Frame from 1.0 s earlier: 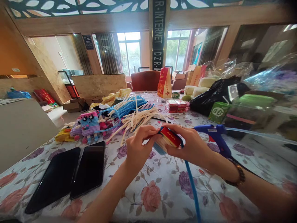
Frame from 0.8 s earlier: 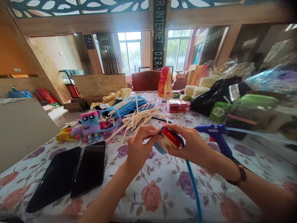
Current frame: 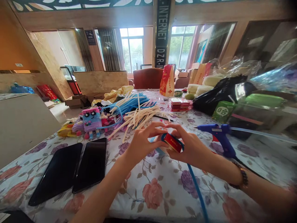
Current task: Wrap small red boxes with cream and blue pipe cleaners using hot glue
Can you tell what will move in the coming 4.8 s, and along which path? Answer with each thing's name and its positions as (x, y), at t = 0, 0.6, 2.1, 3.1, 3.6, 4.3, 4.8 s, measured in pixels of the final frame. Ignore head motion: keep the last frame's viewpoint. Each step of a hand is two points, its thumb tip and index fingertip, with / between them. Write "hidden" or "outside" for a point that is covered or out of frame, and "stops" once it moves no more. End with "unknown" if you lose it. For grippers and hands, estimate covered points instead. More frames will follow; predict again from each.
small red box wrapped in pipe cleaners: (170, 144) (172, 146) (171, 139) (167, 137) (170, 139) (173, 141) (170, 140)
blue pipe cleaner: (194, 180) (198, 181) (199, 175) (199, 172) (198, 170) (197, 167) (193, 162)
left hand: (171, 146)/(166, 127) (175, 152)/(175, 132) (170, 141)/(170, 130) (177, 146)/(170, 131) (177, 146)/(169, 131) (175, 145)/(171, 132) (166, 138)/(167, 129)
right hand: (169, 150)/(165, 128) (174, 153)/(164, 128) (167, 146)/(166, 124) (173, 140)/(170, 141) (175, 138)/(171, 140) (185, 118)/(182, 121) (144, 101)/(148, 105)

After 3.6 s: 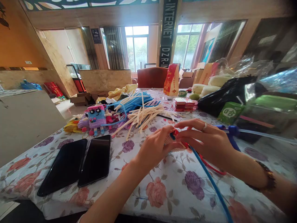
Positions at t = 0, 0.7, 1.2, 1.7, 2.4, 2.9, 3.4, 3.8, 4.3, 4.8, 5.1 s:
small red box wrapped in pipe cleaners: (175, 138) (179, 140) (176, 139) (165, 139) (153, 134) (158, 134) (162, 135) (173, 140) (168, 137) (168, 140) (171, 142)
blue pipe cleaner: (206, 170) (204, 167) (199, 162) (181, 139) hidden hidden (175, 137) (208, 163) (216, 171) (197, 174) (209, 163)
left hand: (184, 145)/(175, 130) (181, 144)/(177, 131) (172, 137)/(172, 128) (160, 134)/(167, 130) (152, 135)/(157, 135) (151, 136)/(158, 135) (160, 134)/(162, 132) (180, 144)/(175, 132) (171, 138)/(166, 125) (169, 139)/(169, 128) (171, 143)/(171, 130)
right hand: (181, 137)/(177, 139) (193, 117)/(189, 120) (149, 99)/(153, 103) (133, 91)/(133, 91) (125, 89)/(127, 87) unknown

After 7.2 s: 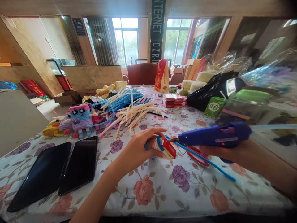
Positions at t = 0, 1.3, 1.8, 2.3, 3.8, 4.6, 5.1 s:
blue pipe cleaner: (197, 155) (203, 158) (203, 158) (204, 158) (196, 152) stops
blue hot glue gun: (218, 136) hidden (212, 135) (211, 133) (209, 121) (211, 122) (212, 124)
left hand: (163, 154)/(166, 132) (167, 158)/(171, 134) (167, 157)/(171, 134) (167, 157)/(171, 134) (162, 151)/(165, 130) (163, 152)/(167, 131) (160, 149)/(165, 129)

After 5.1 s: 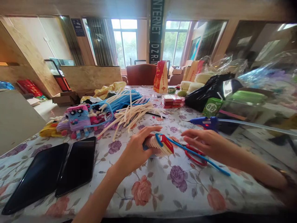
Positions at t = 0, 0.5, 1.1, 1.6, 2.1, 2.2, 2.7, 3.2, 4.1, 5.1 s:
small red box wrapped in pipe cleaners: (161, 144) (160, 143) (162, 145) (159, 142) (158, 139) (158, 139) (163, 138) (164, 136) (161, 142) (161, 140)
blue pipe cleaner: (194, 153) (157, 138) (164, 136) (156, 138) (152, 135) (174, 141) (170, 133) (217, 135) (215, 139) (214, 143)
left hand: (158, 150)/(162, 130) (162, 147)/(160, 129) (164, 149)/(161, 128) (161, 145)/(156, 128) (157, 141)/(151, 128) (157, 141)/(151, 129) (159, 141)/(157, 125) (159, 142)/(158, 127) (168, 151)/(154, 122) (157, 144)/(156, 128)
right hand: (182, 137)/(178, 139) (166, 140)/(158, 139) (171, 137)/(169, 141) (169, 141)/(167, 146) (169, 143)/(166, 145) (166, 148)/(166, 143) (169, 145)/(173, 140) (173, 142)/(174, 134) (169, 148)/(172, 140) (165, 149)/(169, 142)

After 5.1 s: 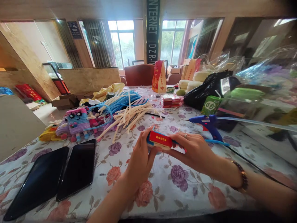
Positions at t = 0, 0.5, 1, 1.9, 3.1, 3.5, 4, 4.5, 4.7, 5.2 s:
small red box wrapped in pipe cleaners: (160, 141) (157, 138) (156, 140) (158, 140) (160, 144) (160, 143) (161, 146) (163, 146) (160, 142) (135, 131)
blue pipe cleaner: (213, 142) (179, 140) (181, 144) (185, 142) (176, 136) (171, 134) (167, 131) (169, 134) (166, 130) (162, 121)
left hand: (157, 144)/(154, 128) (158, 139)/(154, 129) (162, 142)/(156, 133) (166, 144)/(156, 138) (167, 150)/(161, 141) (163, 146)/(161, 141) (164, 148)/(164, 144) (165, 148)/(164, 144) (164, 145)/(159, 138) (142, 131)/(131, 128)
right hand: (164, 150)/(169, 142) (163, 146)/(160, 128) (166, 142)/(160, 135) (170, 138)/(171, 140) (178, 126)/(175, 128) (175, 133)/(174, 135) (167, 138)/(171, 147) (171, 137)/(179, 146) (178, 129)/(175, 133) (185, 121)/(184, 127)

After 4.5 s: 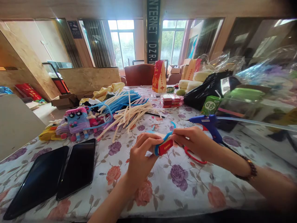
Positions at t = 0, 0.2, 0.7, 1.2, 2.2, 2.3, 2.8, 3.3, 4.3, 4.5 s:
small red box wrapped in pipe cleaners: (163, 146) (160, 142) (135, 130) (141, 132) (140, 134) (146, 135) (155, 135) (159, 133) (162, 142) (161, 139)
blue pipe cleaner: (169, 134) (166, 130) (162, 120) (160, 120) (152, 118) (160, 121) (173, 131) (178, 129) (157, 135) (155, 135)
left hand: (165, 147)/(164, 144) (164, 145)/(159, 137) (142, 131)/(131, 128) (147, 134)/(137, 129) (148, 138)/(136, 134) (153, 141)/(141, 135) (159, 141)/(151, 128) (151, 137)/(151, 127) (160, 151)/(154, 147) (159, 145)/(153, 144)
right hand: (171, 136)/(178, 146) (178, 129)/(175, 133) (185, 121)/(184, 126) (181, 132)/(182, 134) (164, 123)/(164, 123) (163, 130)/(163, 119) (161, 139)/(158, 127) (165, 135)/(160, 125) (165, 145)/(162, 133) (166, 142)/(161, 131)

